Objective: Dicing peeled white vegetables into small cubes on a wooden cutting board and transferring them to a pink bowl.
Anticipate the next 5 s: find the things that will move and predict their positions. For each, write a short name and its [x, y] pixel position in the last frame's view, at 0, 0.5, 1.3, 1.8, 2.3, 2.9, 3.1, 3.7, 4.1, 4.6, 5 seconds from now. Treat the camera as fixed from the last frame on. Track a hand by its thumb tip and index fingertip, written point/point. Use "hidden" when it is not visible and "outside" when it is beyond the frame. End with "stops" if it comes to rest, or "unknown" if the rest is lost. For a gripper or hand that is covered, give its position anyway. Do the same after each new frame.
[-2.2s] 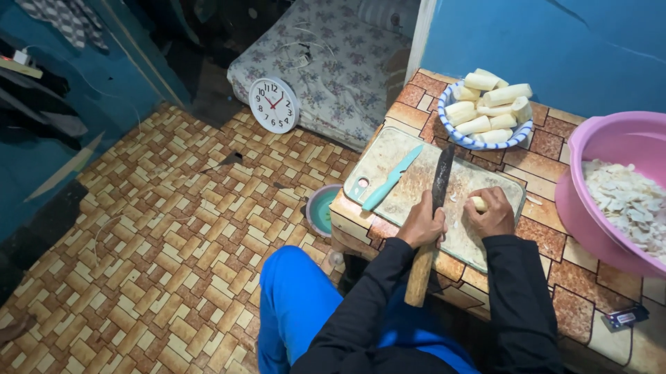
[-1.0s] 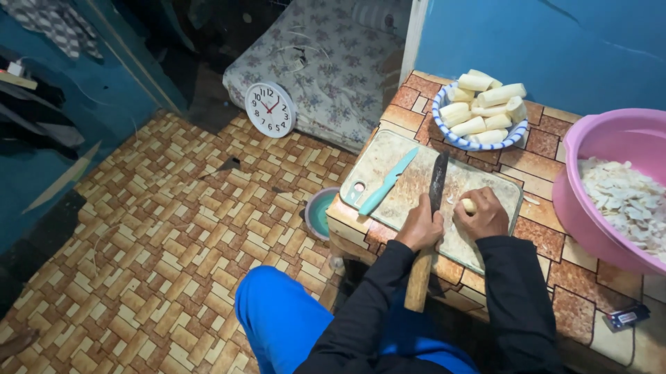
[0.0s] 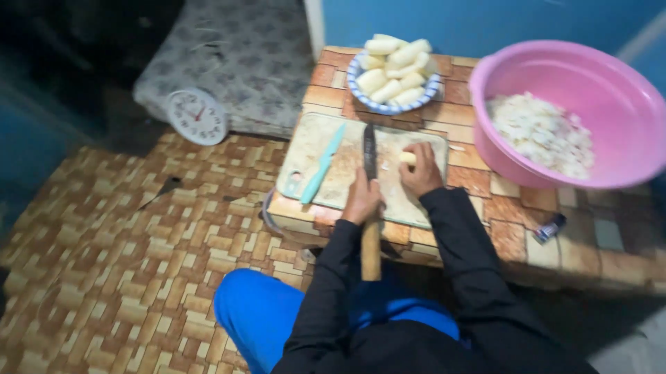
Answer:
large knife with wooden handle: [370, 197] [381, 210] [386, 216] [390, 201] [388, 203] [381, 213] [375, 215] [384, 217] [389, 208] [384, 210] [384, 212]
left hand: [381, 184]/[376, 178] [394, 210]/[387, 198] [391, 217]/[388, 205] [395, 194]/[393, 189] [394, 195]/[391, 192] [388, 205]/[384, 199] [384, 210]/[378, 199] [391, 213]/[386, 204] [393, 199]/[391, 195] stops

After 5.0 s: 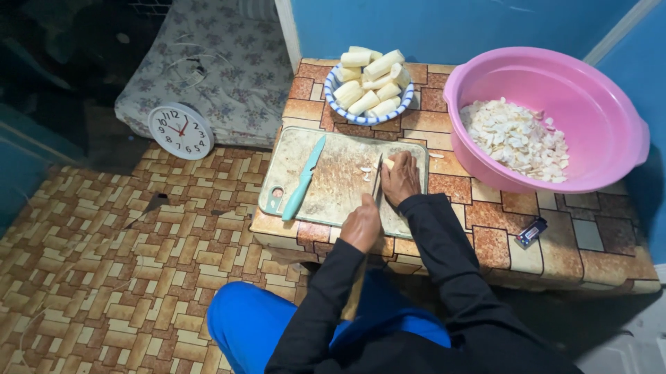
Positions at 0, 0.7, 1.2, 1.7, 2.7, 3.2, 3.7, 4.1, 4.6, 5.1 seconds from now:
large knife with wooden handle: [367, 224] [371, 211] [374, 205] [360, 223] [368, 220] [372, 206] [372, 208] [365, 223] [364, 232] [369, 222]
left hand: [373, 215]/[371, 209] [381, 199]/[374, 193] [382, 194]/[376, 190] [368, 215]/[364, 208] [372, 209]/[372, 207] [377, 193]/[375, 191] [377, 192]/[374, 190] [369, 210]/[369, 208] [374, 228]/[367, 216] [376, 212]/[374, 206]

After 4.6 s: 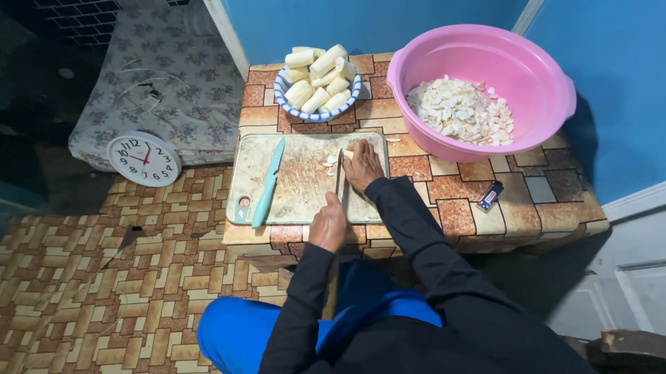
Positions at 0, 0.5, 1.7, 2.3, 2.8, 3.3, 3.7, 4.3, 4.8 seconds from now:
large knife with wooden handle: [335, 223] [338, 213] [338, 207] [340, 200] [327, 215] [334, 216] [337, 205] stops
left hand: [343, 219]/[335, 208] [343, 203]/[340, 197] [340, 194]/[337, 189] [342, 185]/[340, 182] [334, 209]/[329, 200] [342, 210]/[336, 199] [339, 196]/[337, 190] [338, 196]/[337, 193] [335, 191]/[336, 188]

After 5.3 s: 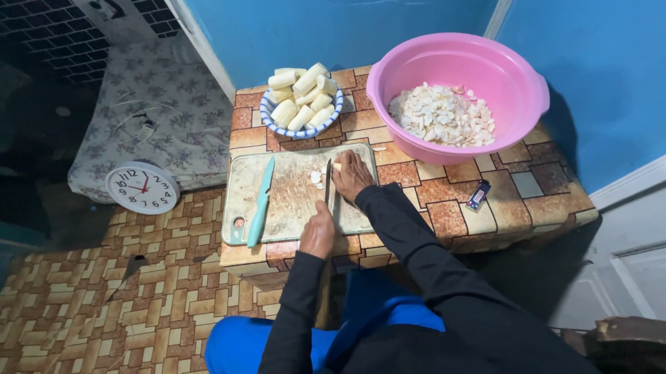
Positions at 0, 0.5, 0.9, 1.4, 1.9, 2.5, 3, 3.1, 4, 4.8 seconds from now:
large knife with wooden handle: [325, 231] [331, 219] [324, 227] [325, 233] [327, 215] [330, 220] [325, 227] [323, 228] [332, 221] [323, 231]
left hand: [326, 221]/[326, 216] [330, 207]/[329, 202] [326, 214]/[326, 210] [326, 223]/[326, 218] [328, 199]/[329, 199] [336, 207]/[329, 202] [330, 217]/[325, 210] [328, 221]/[322, 212] [335, 206]/[330, 201] [330, 214]/[326, 214]

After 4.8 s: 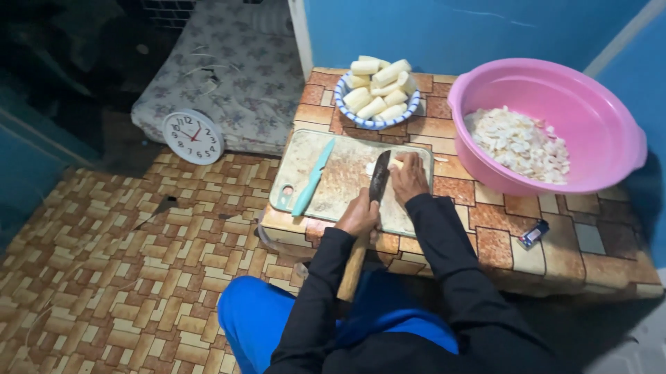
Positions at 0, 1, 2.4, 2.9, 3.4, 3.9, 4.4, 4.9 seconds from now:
large knife with wooden handle: [368, 218] [364, 211] [348, 198] stops
small bunch of white vegetable slices: [370, 169] [370, 169] [370, 169] [366, 170] [372, 169] [493, 124] hidden hidden
left hand: [380, 204]/[375, 203] [376, 200]/[374, 197] [355, 185]/[353, 184] stops
right hand: [391, 168]/[399, 160] [391, 174]/[399, 159] [375, 167]/[370, 149] [366, 180]/[361, 169] [371, 168]/[369, 165] [487, 131]/[489, 117] [496, 125]/[512, 111] [381, 200]/[380, 196]

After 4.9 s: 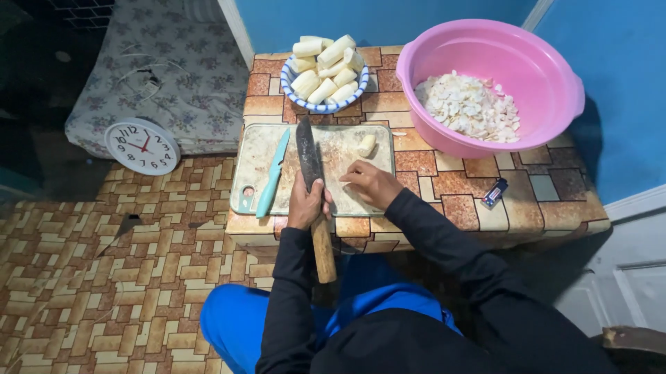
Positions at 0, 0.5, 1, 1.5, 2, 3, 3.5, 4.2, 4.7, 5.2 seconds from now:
peeled white vegetable piece: [366, 145] [366, 145] [366, 145] [366, 145] [366, 145] [353, 150] stops
right hand: [348, 186]/[345, 182] [349, 188]/[350, 185] [370, 158]/[370, 157] [477, 104]/[487, 110] [379, 159]/[378, 144] [358, 154]/[351, 141] [351, 157]/[351, 143] stops

